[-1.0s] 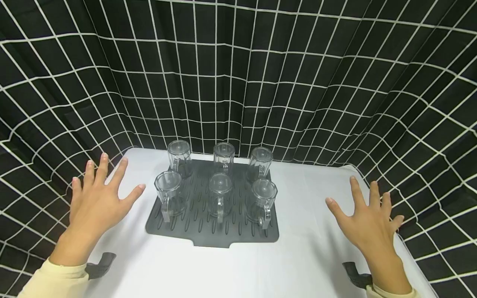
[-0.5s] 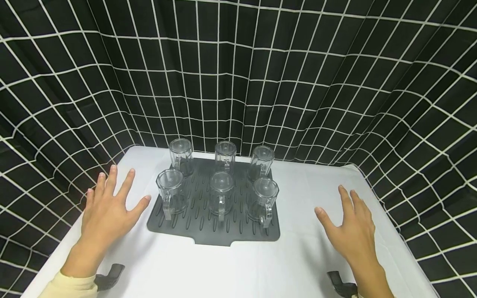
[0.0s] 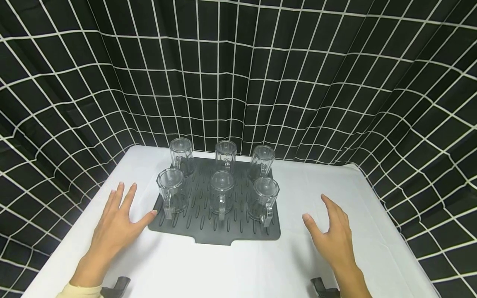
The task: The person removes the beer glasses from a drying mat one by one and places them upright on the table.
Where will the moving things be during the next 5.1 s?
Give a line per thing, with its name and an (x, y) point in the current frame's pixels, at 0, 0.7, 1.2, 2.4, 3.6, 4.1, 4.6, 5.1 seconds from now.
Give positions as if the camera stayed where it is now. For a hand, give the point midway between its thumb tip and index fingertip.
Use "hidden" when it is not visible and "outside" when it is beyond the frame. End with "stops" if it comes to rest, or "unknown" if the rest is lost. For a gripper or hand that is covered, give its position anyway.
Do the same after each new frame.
clear glass beer mug: (263, 199) (263, 199) (263, 199) (263, 199) (263, 197) (268, 194) (279, 194) (281, 196)
left hand: (147, 198) (154, 209) (159, 213) (165, 215) stops
right hand: (318, 205) (302, 208) (294, 209) (276, 209) (270, 211) (276, 212) (272, 220) (273, 223)

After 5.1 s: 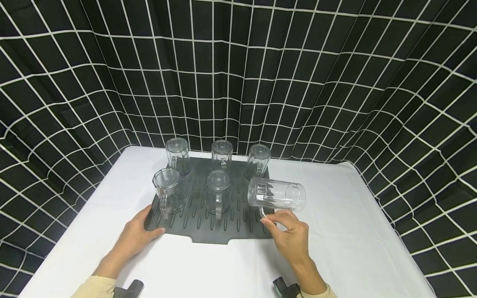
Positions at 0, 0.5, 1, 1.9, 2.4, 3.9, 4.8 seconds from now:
clear glass beer mug: (277, 195) (277, 195) (276, 200) (263, 205) (259, 208) (251, 201) (259, 200)
left hand: (162, 216) (131, 197) (190, 191) (242, 201) (245, 208) (242, 210) (241, 211)
right hand: (269, 221) (270, 223) (267, 229) (257, 239) (253, 243) (268, 223) (268, 231)

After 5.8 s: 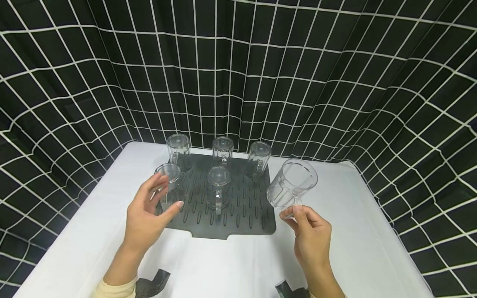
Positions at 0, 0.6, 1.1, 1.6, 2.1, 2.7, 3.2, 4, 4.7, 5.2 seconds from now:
clear glass beer mug: (291, 185) (302, 178) (301, 173) (299, 170) stops
left hand: (176, 190) (135, 190) (150, 199) (159, 207) stops
right hand: (296, 209) (306, 198) (307, 190) (306, 185) (307, 179) (305, 177) (304, 179) (307, 177) (328, 177) (294, 189)

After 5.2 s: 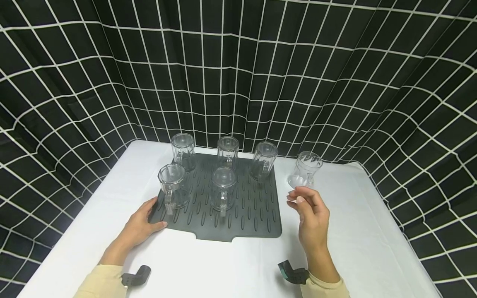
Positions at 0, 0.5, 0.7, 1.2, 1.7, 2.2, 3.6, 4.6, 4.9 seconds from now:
clear glass beer mug: (224, 189) (224, 189) (224, 189) (224, 189) (224, 189) (224, 188) (253, 185) (265, 184) (265, 186)
right hand: (302, 193) (269, 194) (261, 195) (244, 199) (233, 202) (225, 202) (255, 202) (263, 209) (262, 212)

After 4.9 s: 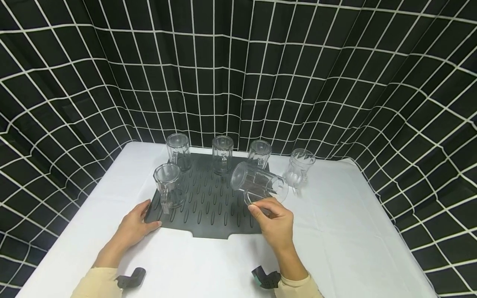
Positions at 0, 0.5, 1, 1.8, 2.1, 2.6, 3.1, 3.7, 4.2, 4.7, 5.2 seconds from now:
clear glass beer mug: (259, 183) (259, 185) (256, 188) (251, 193) (247, 194) (238, 188) (240, 185) (239, 184) (236, 184) (236, 186) (245, 187)
left hand: (157, 211) (142, 199) (195, 193) (230, 185) (234, 189) (228, 187) (227, 185) (230, 192) (230, 194) stops
right hand: (255, 208) (254, 211) (252, 217) (246, 223) (243, 227) (258, 208) (252, 209) (257, 204) (254, 207) (245, 214) (247, 213)

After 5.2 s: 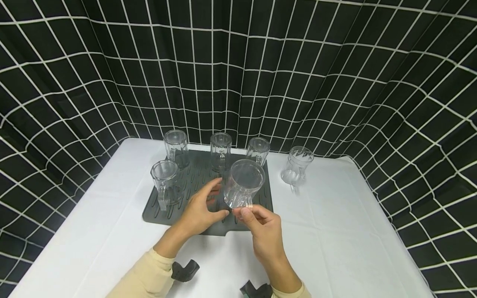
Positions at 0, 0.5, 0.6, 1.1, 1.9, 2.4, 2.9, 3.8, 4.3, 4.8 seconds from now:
clear glass beer mug: (243, 185) (256, 182) (260, 183) (272, 180) (306, 174) (326, 171) (340, 168) (342, 163) (333, 168) (331, 171)
left hand: (229, 195) (210, 191) (201, 188) (155, 183) (142, 191) (153, 200) (159, 205) stops
right hand: (245, 211) (259, 209) (263, 208) (277, 208) (311, 200) (332, 196) (347, 188) (352, 177) (347, 180) (341, 181)

